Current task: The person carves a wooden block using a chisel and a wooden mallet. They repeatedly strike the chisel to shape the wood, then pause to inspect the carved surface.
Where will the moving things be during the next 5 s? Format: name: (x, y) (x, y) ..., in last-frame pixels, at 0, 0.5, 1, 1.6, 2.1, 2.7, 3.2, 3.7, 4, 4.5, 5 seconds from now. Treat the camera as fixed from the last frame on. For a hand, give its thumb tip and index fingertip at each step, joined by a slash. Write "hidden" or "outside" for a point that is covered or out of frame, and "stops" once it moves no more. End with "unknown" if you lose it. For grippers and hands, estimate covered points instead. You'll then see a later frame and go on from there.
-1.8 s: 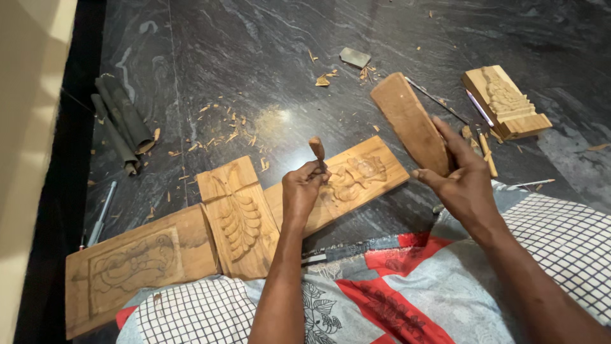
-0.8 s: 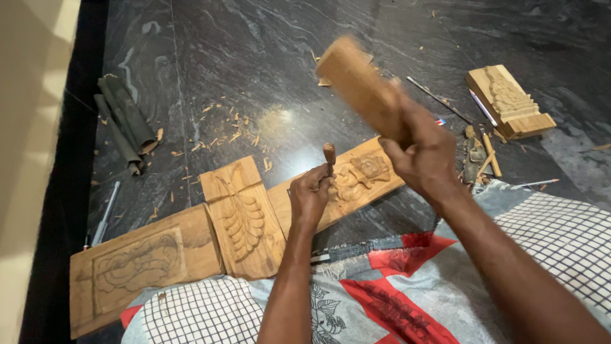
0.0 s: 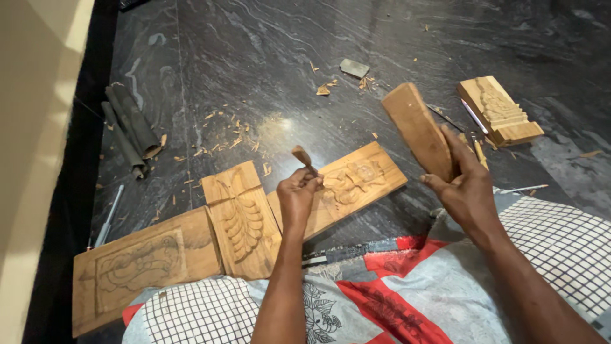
wooden block mallet: (418, 132) (411, 133) (403, 136) (353, 113) (417, 133) (405, 136) (341, 145) (402, 145) (404, 136) (394, 126) (365, 151)
wooden-handled chisel: (307, 163) (317, 163) (317, 162) (329, 168) (297, 164) (315, 166) (326, 169) (308, 165) (315, 165) (327, 165) (338, 176)
left hand: (317, 177)/(318, 171) (322, 178)/(324, 170) (321, 177)/(324, 167) (327, 181)/(327, 169) (309, 173)/(311, 169) (320, 179)/(322, 173) (327, 183)/(327, 169) (319, 174)/(318, 170) (322, 177)/(322, 172) (327, 179)/(329, 169) (334, 184)/(336, 175)
right hand: (422, 179)/(443, 126) (417, 179)/(436, 127) (409, 183)/(428, 131) (380, 151)/(383, 103) (418, 182)/(441, 127) (409, 183)/(431, 130) (379, 170)/(357, 132) (412, 192)/(430, 136) (413, 186)/(433, 130) (405, 179)/(427, 120) (401, 189)/(387, 144)

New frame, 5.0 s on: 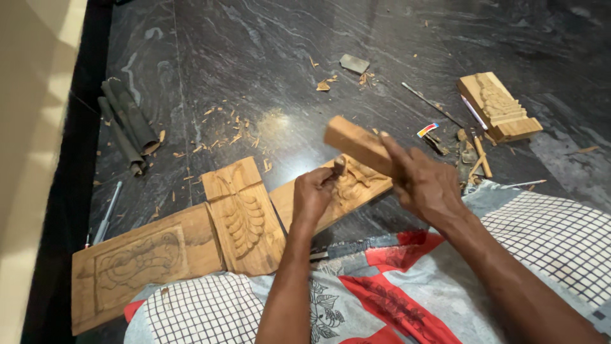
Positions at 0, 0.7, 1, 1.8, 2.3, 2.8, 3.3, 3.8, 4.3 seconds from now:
wooden block mallet: (365, 147) (383, 146) (384, 147) (408, 107) (374, 145) (399, 126) (391, 132) (377, 135) (399, 129)
wooden-handled chisel: (337, 172) (283, 164) (300, 167) (335, 172) (336, 172) (333, 169) (330, 168) (342, 176) (330, 171)
left hand: (334, 180)/(336, 171) (298, 170)/(297, 165) (312, 175)/(313, 170) (337, 181)/(334, 176) (334, 184)/(336, 176) (336, 181)/(334, 178) (332, 182)/(335, 177) (342, 186)/(342, 173) (334, 183)/(337, 181)
right hand: (400, 185)/(387, 141) (387, 182)/(405, 164) (389, 184)/(407, 163) (405, 154)/(425, 111) (395, 188)/(399, 135) (405, 174)/(430, 113) (404, 180)/(418, 121) (393, 181)/(407, 125) (411, 174)/(425, 115)

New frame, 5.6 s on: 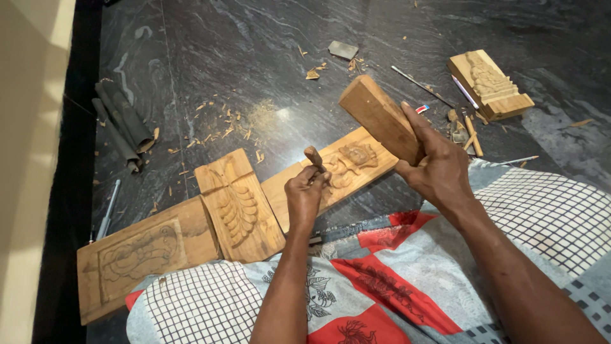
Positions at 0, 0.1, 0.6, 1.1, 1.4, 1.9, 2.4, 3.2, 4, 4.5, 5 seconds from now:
wooden block mallet: (382, 119) (381, 120) (379, 119) (364, 123) (362, 133) (373, 129) (372, 129) (349, 140) (374, 127) stops
wooden-handled chisel: (318, 164) (318, 164) (324, 164) (334, 165) (329, 165) (311, 164) (317, 166) (324, 165) (316, 160) stops
left hand: (328, 173)/(327, 173) (328, 173)/(327, 172) (330, 174)/(331, 170) (336, 177)/(336, 166) (333, 177)/(339, 174) (320, 171)/(322, 167) (325, 175)/(328, 171) (329, 176)/(333, 171) (316, 175)/(319, 163) (326, 177)/(329, 174) (326, 173)/(329, 171)
right hand: (396, 163)/(407, 104) (395, 162)/(407, 104) (397, 164)/(404, 105) (388, 162)/(389, 108) (391, 174)/(384, 120) (393, 169)/(395, 114) (393, 170)/(394, 114) (381, 173)/(368, 131) (398, 167)/(390, 115) (398, 166)/(394, 113) (394, 170)/(392, 118)

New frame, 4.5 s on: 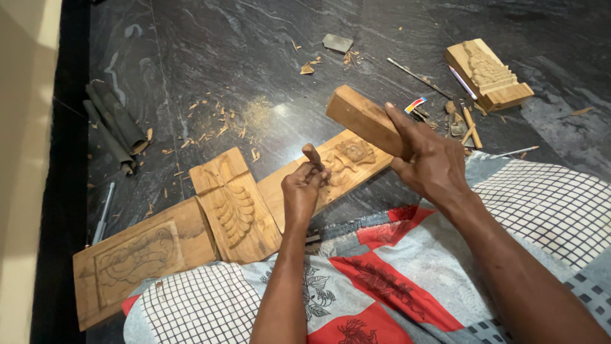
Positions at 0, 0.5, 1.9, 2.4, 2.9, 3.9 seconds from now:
wooden block mallet: (368, 121) (367, 124) (362, 127) (364, 126) (366, 126) (341, 125)
wooden-handled chisel: (316, 161) (315, 160) (330, 167) (314, 161) (314, 161) (319, 160)
left hand: (323, 173)/(326, 171) (323, 169)/(326, 167) (334, 179)/(339, 174) (321, 172)/(325, 166) (322, 172)/(326, 166) (326, 172)/(329, 167)
right hand: (396, 160)/(390, 106) (391, 165)/(388, 111) (389, 164)/(380, 113) (388, 165)/(385, 112) (387, 166)/(385, 112) (375, 158)/(357, 112)

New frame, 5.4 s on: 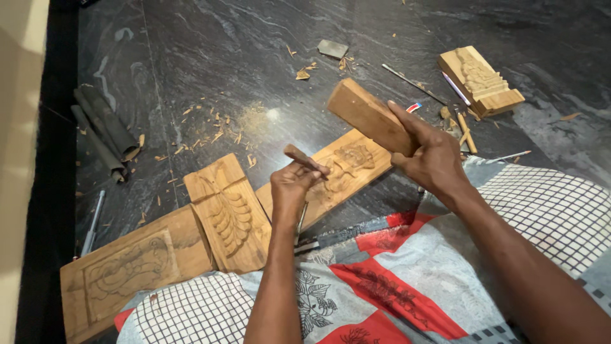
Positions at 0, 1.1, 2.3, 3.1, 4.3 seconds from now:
wooden block mallet: (372, 117) (375, 127) (346, 143) (353, 132) (378, 121)
wooden-handled chisel: (305, 161) (322, 160) (328, 164) (327, 163) (296, 155)
left hand: (317, 172)/(319, 167) (327, 171)/(331, 168) (328, 175)/(333, 171) (330, 173)/(333, 171) (306, 161)/(310, 160)
right hand: (395, 155)/(392, 100) (393, 171)/(396, 113) (377, 167)/(364, 127) (384, 166)/(375, 116) (398, 165)/(403, 107)

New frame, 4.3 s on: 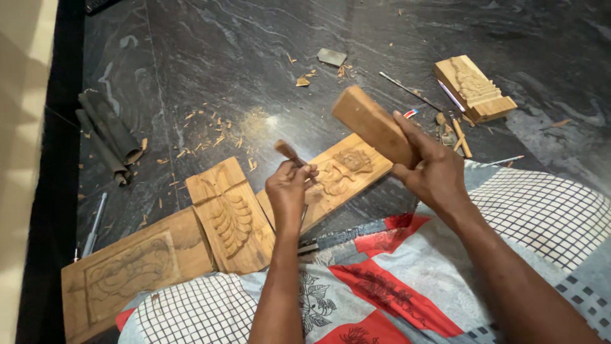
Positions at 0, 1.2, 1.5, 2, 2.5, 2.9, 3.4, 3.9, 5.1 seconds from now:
wooden block mallet: (375, 126) (368, 126) (341, 144) (365, 127) (375, 125) (370, 127) (366, 127) (341, 152) (365, 137)
wooden-handled chisel: (296, 160) (318, 167) (325, 169) (324, 175) (311, 167) (319, 170) (322, 171) (330, 174) (318, 171)
left hand: (306, 166)/(310, 165) (324, 180)/(324, 177) (326, 183)/(326, 180) (331, 190)/(333, 182) (318, 180)/(322, 175) (319, 183)/(329, 174) (321, 187)/(331, 180) (325, 183)/(333, 175) (324, 182)/(328, 177)
right hand: (394, 169)/(399, 113) (386, 168)/(389, 112) (377, 165)/(351, 130) (389, 167)/(388, 116) (390, 166)/(396, 112) (390, 169)/(393, 115) (386, 171)/(391, 116) (376, 176)/(360, 137) (391, 169)/(387, 120)

